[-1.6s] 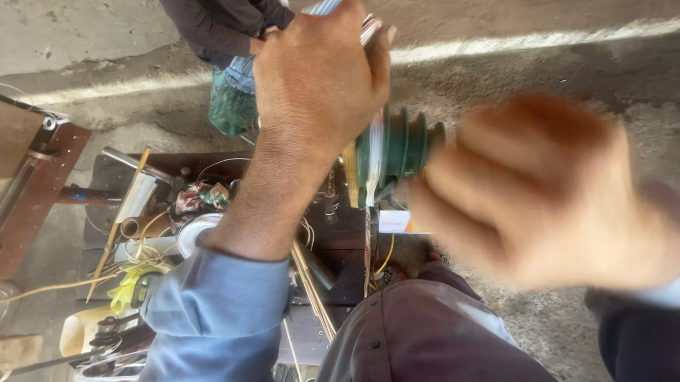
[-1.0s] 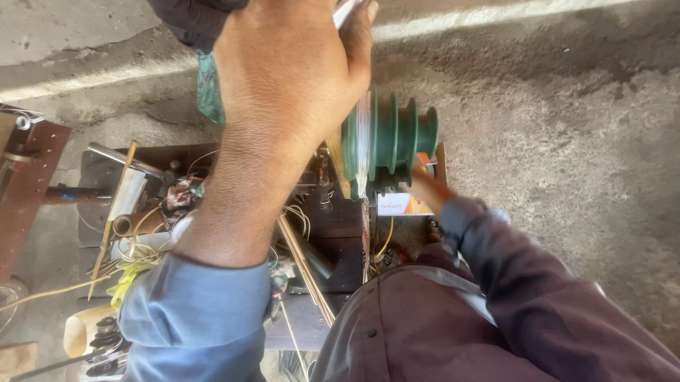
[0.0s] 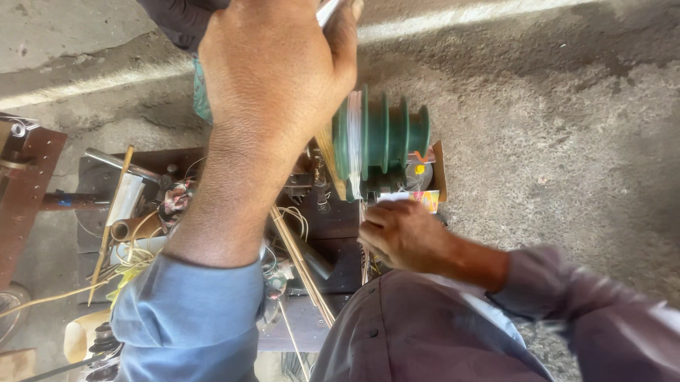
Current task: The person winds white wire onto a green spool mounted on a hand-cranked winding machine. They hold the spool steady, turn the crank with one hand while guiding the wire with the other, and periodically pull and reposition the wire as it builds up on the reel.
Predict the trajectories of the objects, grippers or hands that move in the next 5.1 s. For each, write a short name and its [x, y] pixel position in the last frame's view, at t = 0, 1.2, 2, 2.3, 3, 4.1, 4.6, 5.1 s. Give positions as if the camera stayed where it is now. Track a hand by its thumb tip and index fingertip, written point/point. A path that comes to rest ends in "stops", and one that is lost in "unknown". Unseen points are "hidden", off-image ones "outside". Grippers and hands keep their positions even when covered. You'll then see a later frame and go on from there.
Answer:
left hand: [350, 8]/outside [348, 12]/outside [340, 11]/outside [352, 2]/outside outside [348, 13]/outside [353, 5]/outside [349, 12]/[322, 1]
right hand: [368, 228]/[377, 231] [370, 188]/[373, 195] [381, 136]/[389, 119] [404, 141]/[437, 111] [376, 236]/[385, 235] [361, 81]/[368, 70] [381, 190]/[388, 193] [365, 165]/[366, 165]

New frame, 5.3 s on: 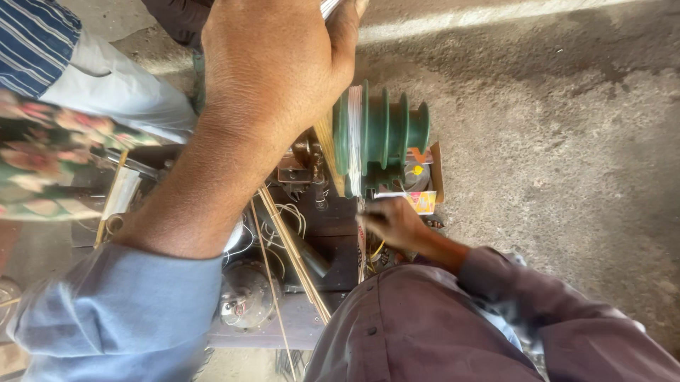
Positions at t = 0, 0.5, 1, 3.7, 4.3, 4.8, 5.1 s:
right hand: [357, 216]/[363, 218] [366, 71]/[379, 76] [383, 192]/[388, 198] [371, 132]/[366, 133] [367, 69]/[375, 69] [384, 218]/[386, 219] [383, 68]/[399, 63]

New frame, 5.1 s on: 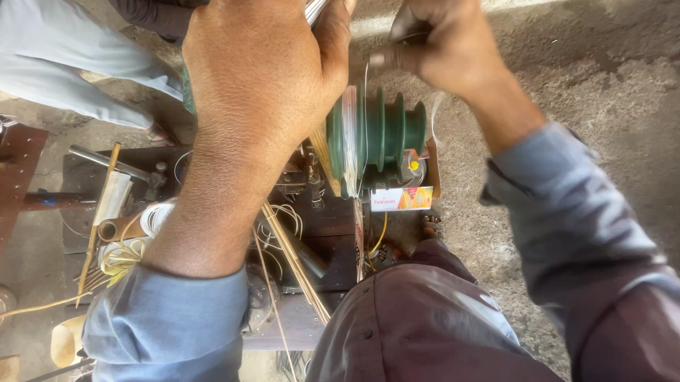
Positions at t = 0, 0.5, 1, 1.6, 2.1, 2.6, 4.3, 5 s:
left hand: [348, 2]/outside outside [337, 4]/outside outside outside outside outside outside/[311, 4]
right hand: [377, 67]/[394, 61] [371, 234]/[384, 237] [377, 104]/[376, 104] [386, 55]/[396, 63] [389, 116]/[407, 110] [382, 243]/[391, 239] [364, 214]/[369, 218] [373, 198]/[381, 200]

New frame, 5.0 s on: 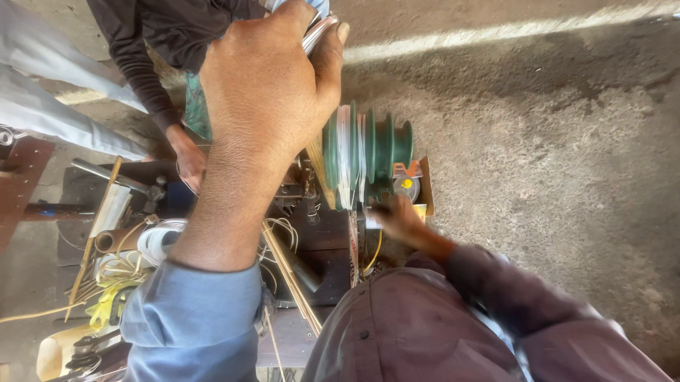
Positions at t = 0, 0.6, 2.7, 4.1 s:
left hand: [339, 30]/[311, 34] [334, 27]/[319, 18] [333, 31]/[312, 25] [340, 26]/[317, 18]
right hand: [367, 211]/[375, 214] [365, 79]/[392, 77] [365, 180]/[375, 172] [372, 177]/[374, 172]

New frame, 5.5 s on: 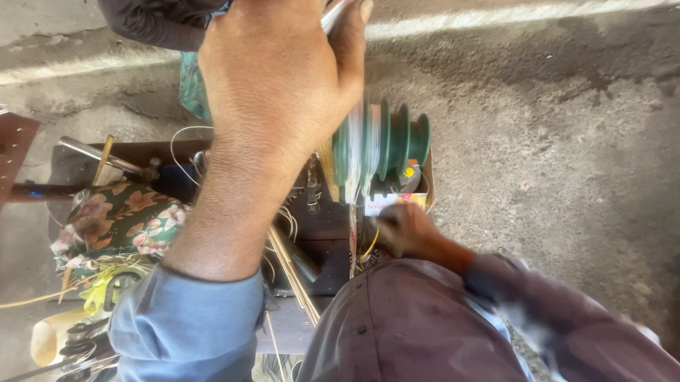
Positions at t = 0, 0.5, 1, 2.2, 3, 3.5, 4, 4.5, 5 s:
white wire: [363, 149] [356, 144] [356, 146] [358, 144] [354, 142] [360, 147] [361, 147] [355, 145] [351, 142]
left hand: [361, 2]/outside [355, 12]/outside [361, 1]/outside [358, 3]/[332, 1] [356, 11]/[334, 0] [356, 13]/[326, 13] [352, 12]/[332, 1] [359, 8]/outside [360, 13]/[335, 3]
right hand: [375, 218]/[381, 215] [386, 146]/[394, 144] [389, 263]/[399, 257] [383, 100]/[380, 99] [372, 127]/[378, 122] [387, 94]/[406, 95] [401, 200]/[400, 203] [361, 215]/[364, 217] [373, 135]/[375, 133]

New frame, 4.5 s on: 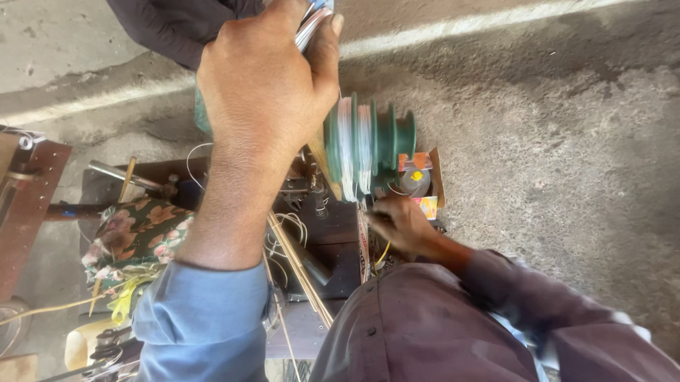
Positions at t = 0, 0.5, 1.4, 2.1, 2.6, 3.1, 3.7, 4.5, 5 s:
left hand: [334, 18]/[313, 11] [333, 21]/[312, 16] [330, 9]/outside [333, 8]/[315, 2] [333, 18]/[308, 11] [325, 22]/[309, 17] [329, 26]/[307, 26] [334, 24]/[312, 17] [331, 30]/[306, 24]
right hand: [366, 216]/[369, 218] [373, 138]/[375, 136] [377, 235]/[385, 234] [391, 168]/[399, 172] [378, 226]/[389, 227] [376, 186]/[379, 187] [370, 172]/[370, 155] [381, 224]/[389, 223] [378, 191]/[379, 176]

